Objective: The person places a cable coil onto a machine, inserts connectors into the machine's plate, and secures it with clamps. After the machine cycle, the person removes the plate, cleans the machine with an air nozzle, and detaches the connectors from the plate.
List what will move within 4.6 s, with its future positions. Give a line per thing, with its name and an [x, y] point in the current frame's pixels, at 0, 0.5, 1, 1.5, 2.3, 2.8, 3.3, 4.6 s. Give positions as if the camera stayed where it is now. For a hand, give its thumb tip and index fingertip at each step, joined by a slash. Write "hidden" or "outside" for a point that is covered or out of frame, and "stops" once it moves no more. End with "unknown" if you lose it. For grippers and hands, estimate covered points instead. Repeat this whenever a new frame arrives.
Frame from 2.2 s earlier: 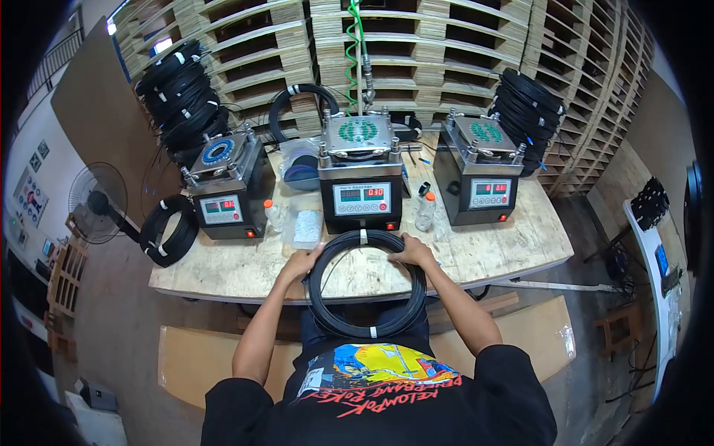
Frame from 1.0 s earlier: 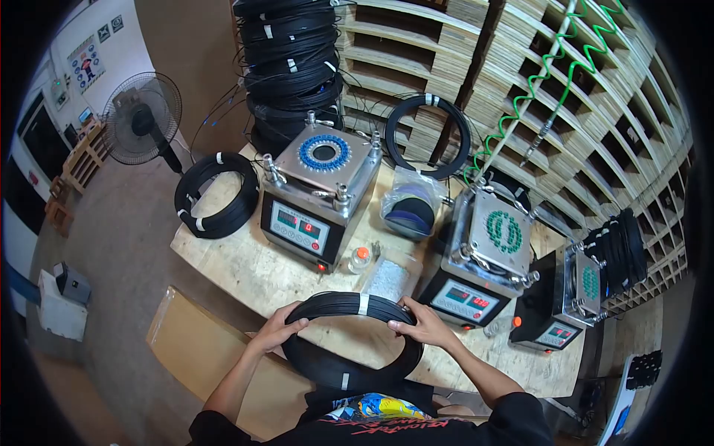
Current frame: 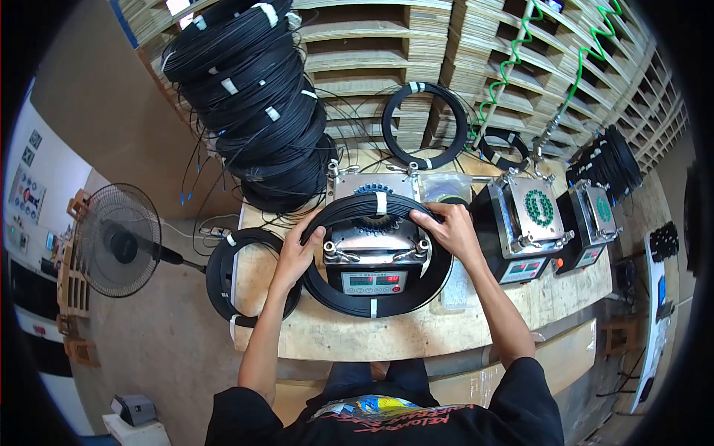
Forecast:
blue fiber connector: hidden hidden hidden [488, 172] [395, 170] [390, 185] hidden hidden
blue fiber connector: hidden hidden hidden hidden [267, 153] [266, 156] [268, 148] [297, 137]
left hand: [325, 227]/[320, 211] [308, 230]/[319, 220] [320, 253]/[315, 224] [296, 220]/[302, 209] [322, 173]/[300, 143] [305, 174]/[273, 154] [305, 174]/[271, 154] [307, 166]/[292, 144]
right hand: [412, 213]/[425, 213] [428, 229]/[431, 218] [468, 227]/[465, 215] [478, 166]/[471, 150] [401, 175]/[398, 165] [399, 185]/[393, 185] [397, 186]/[392, 180] [386, 189]/[378, 179]

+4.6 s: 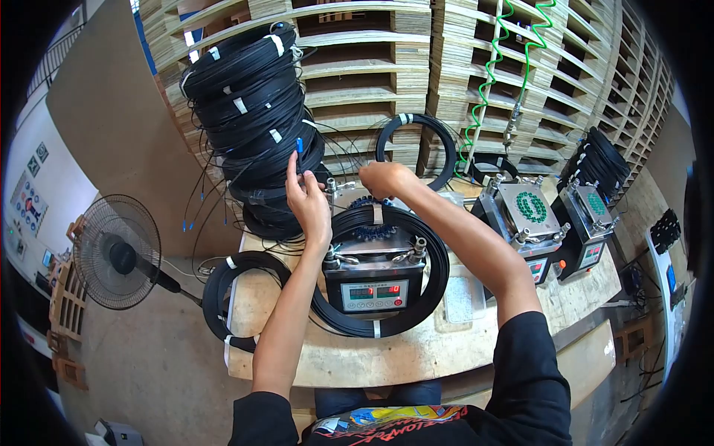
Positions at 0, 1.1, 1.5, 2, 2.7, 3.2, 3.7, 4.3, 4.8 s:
blue fiber connector: [299, 145] [354, 197] hidden hidden hidden hidden [360, 197] stops
left hand: [308, 171]/[294, 152] [357, 195]/[354, 189] [359, 192]/[362, 190] [363, 199]/[359, 187] [365, 197]/[355, 193] [362, 178]/[360, 174] [357, 180]/[354, 176] stops
right hand: [381, 197]/[373, 189] [398, 178]/[402, 176] [400, 178]/[403, 177] [400, 180]/[401, 180] [401, 177]/[403, 182] [386, 173]/[397, 162] [409, 172]/[409, 169] [405, 167]/[408, 169] [406, 173]/[403, 167]

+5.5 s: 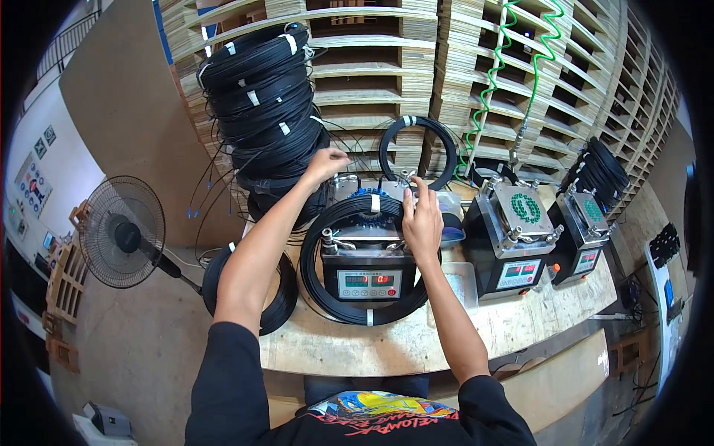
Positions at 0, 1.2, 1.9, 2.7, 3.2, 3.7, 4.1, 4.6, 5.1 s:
left hand: [348, 161]/[347, 157] [320, 166]/[321, 166] [326, 175]/[322, 165] [321, 249]/[313, 244] [319, 254]/[316, 247] [316, 250]/[310, 244] [315, 239]/[305, 225] stops
right hand: [408, 193]/[417, 181] [414, 200]/[417, 187] [417, 201]/[418, 186] [417, 201]/[416, 190] [417, 200]/[417, 190] [399, 214]/[414, 202] [415, 253]/[430, 238] [428, 247]/[432, 252] [429, 248]/[431, 257]

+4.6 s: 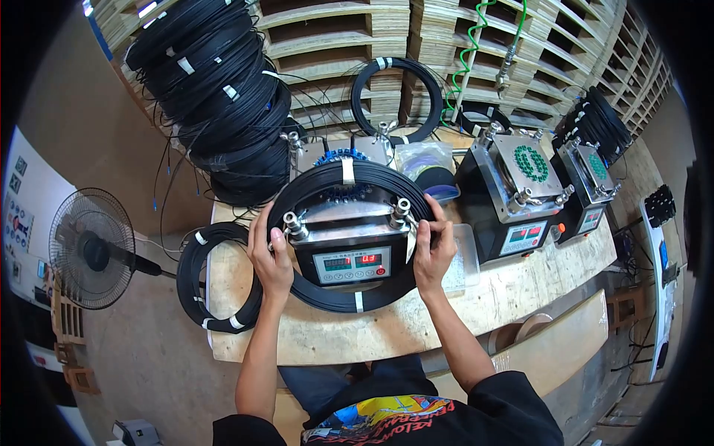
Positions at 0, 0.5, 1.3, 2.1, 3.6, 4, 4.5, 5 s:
left hand: [274, 228]/[270, 205] [275, 229]/[268, 206] [273, 229]/[269, 208] [276, 230]/[269, 209] [278, 243]/[267, 215] [258, 228]/[265, 207] [285, 157]/[285, 143] [291, 164]/[299, 144]
right hand: [421, 222]/[427, 226] [423, 223]/[425, 232] [421, 221]/[425, 227] [423, 220]/[425, 226] [422, 232]/[432, 224] [423, 176]/[425, 162] [397, 137]/[393, 130] [394, 126]/[390, 123]

